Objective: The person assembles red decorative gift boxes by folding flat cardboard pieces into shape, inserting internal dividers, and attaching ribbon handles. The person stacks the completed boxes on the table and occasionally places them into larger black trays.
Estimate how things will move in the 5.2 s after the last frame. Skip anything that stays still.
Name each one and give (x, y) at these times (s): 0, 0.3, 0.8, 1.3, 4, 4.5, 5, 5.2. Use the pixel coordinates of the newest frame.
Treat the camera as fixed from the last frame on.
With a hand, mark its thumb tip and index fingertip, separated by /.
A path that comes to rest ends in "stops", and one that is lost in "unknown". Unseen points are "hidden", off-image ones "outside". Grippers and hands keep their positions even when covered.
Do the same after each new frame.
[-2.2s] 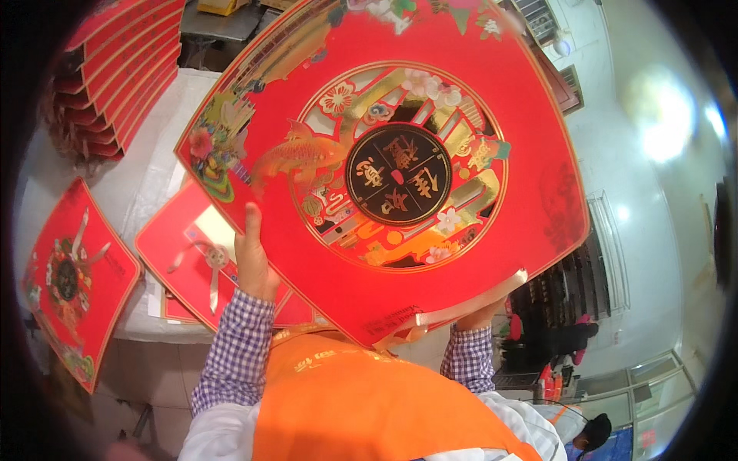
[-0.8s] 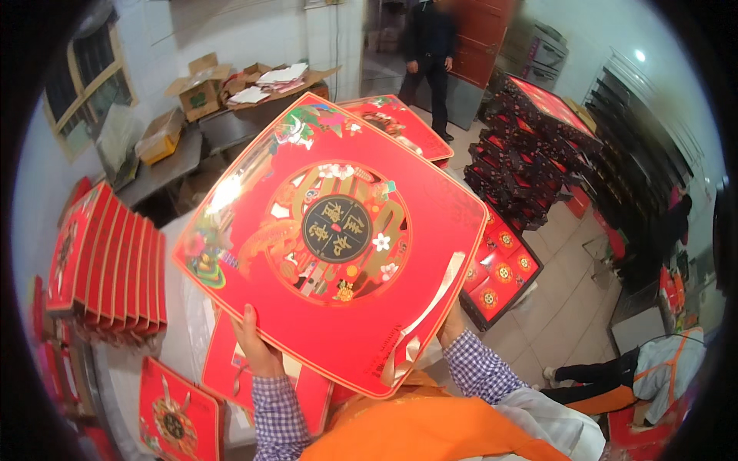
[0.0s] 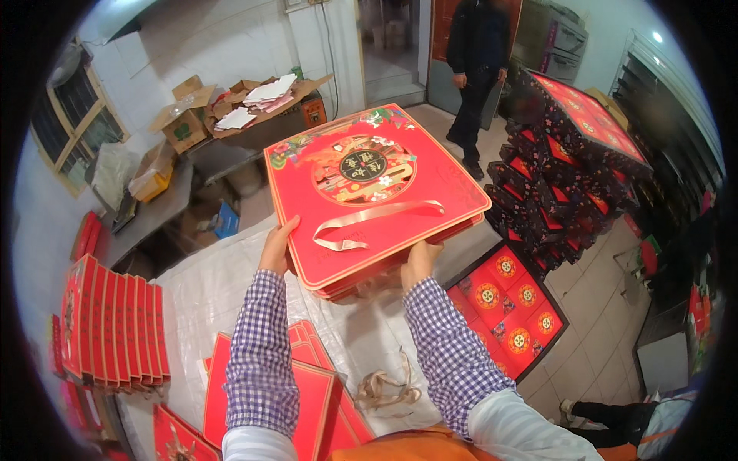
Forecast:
red gift box sleeve with ribbon handles: (371, 194) (367, 181) (355, 170) (358, 164) (376, 211) (368, 204) (362, 185) (359, 177)
black floral tray of small red boxes: hidden hidden hidden hidden (378, 211) (372, 205) (363, 220) (362, 223)
left hand: (295, 214)/(301, 214) (287, 201)/(292, 204) (224, 304)/(227, 300) (243, 446)/(236, 447) (359, 216)/(348, 193) (322, 208)/(319, 187) (328, 238)/(329, 217) (333, 239)/(336, 215)
right hand: (420, 220)/(434, 225) (416, 228)/(416, 225) (388, 231)/(380, 237) (358, 281)/(356, 298) (399, 189)/(392, 186) (397, 187)/(385, 182) (395, 226)/(393, 218) (384, 241)/(380, 232)

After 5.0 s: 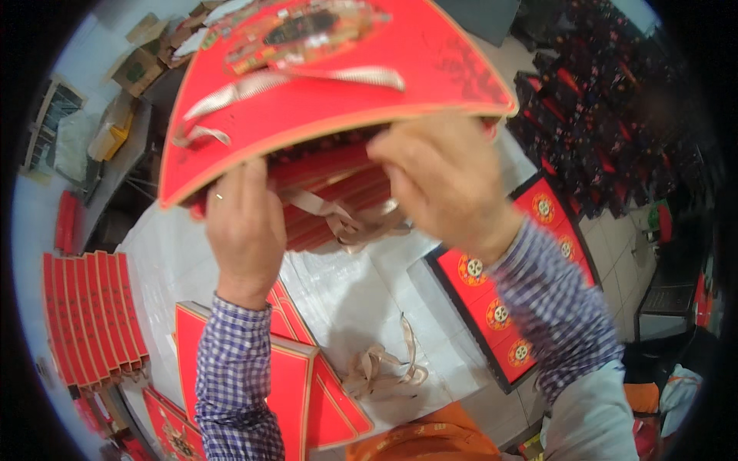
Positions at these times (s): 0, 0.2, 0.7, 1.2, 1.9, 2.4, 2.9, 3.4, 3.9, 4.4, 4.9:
red gift box sleeve with ribbon handles: (329, 75) (327, 64) (321, 60) (327, 52) (356, 75) (353, 76) (360, 84) (331, 68) (359, 83) (357, 101) (270, 98)
black floral tray of small red boxes: (323, 148) (327, 151) (334, 139) (330, 127) (440, 145) (439, 211) (433, 244) (414, 251) (453, 222) (493, 232) (608, 385)
left hand: (264, 187)/(256, 148) (273, 187)/(271, 142) (280, 163)/(273, 155) (246, 116)/(256, 77) (333, 147)/(344, 100) (331, 146)/(341, 102) (339, 195)/(342, 135) (299, 133)/(298, 104) (324, 166)/(320, 153) (370, 240)/(362, 233) (327, 404)/(306, 380)
right hand: (394, 163)/(389, 147) (372, 185)/(365, 165) (360, 144)/(349, 136) (339, 129)/(346, 120) (400, 117)/(413, 126) (440, 212)/(463, 197) (461, 253)/(476, 230) (463, 229)/(479, 205) (457, 235)/(478, 212) (488, 241)/(508, 214) (460, 413)/(574, 293)

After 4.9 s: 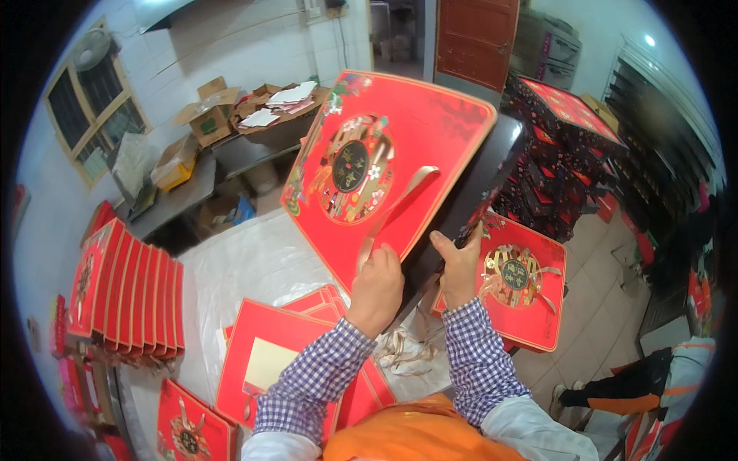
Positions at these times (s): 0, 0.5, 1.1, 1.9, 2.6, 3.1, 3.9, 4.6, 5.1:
red gift box sleeve with ribbon handles: (378, 171) (268, 320) (288, 347) (303, 359) (304, 367) (303, 365) (319, 373) (267, 388) (230, 407)
black floral tray of small red boxes: (461, 207) (279, 373) (313, 414) (353, 412) (360, 409) (359, 407) (414, 405) (390, 400) (411, 400)
left hand: (393, 270)/(390, 249) (346, 351)/(333, 339) (348, 404)/(341, 397) (362, 421)/(358, 415) (346, 443)/(338, 435) (343, 442)/(337, 420) (236, 342)/(240, 350) (183, 391)/(192, 398) (157, 416)/(166, 422)
right hand: (436, 233)/(461, 208) (300, 381)/(274, 366) (331, 421)/(316, 417) (383, 403)/(377, 395) (378, 409)/(380, 399) (372, 412)/(381, 398) (441, 397)/(438, 392) (460, 375)/(459, 370) (481, 368)/(481, 359)

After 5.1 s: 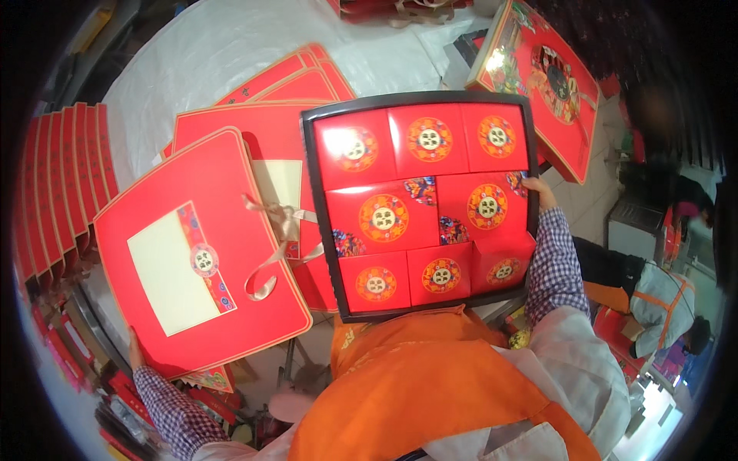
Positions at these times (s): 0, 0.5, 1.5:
black floral tray of small red boxes: (424, 207) (390, 174) (390, 176)
left hand: (126, 325)/(139, 322) (373, 250)/(378, 226) (436, 225)/(438, 216)
right hand: (520, 179)/(514, 167) (485, 160)/(478, 158) (467, 224)/(471, 219)

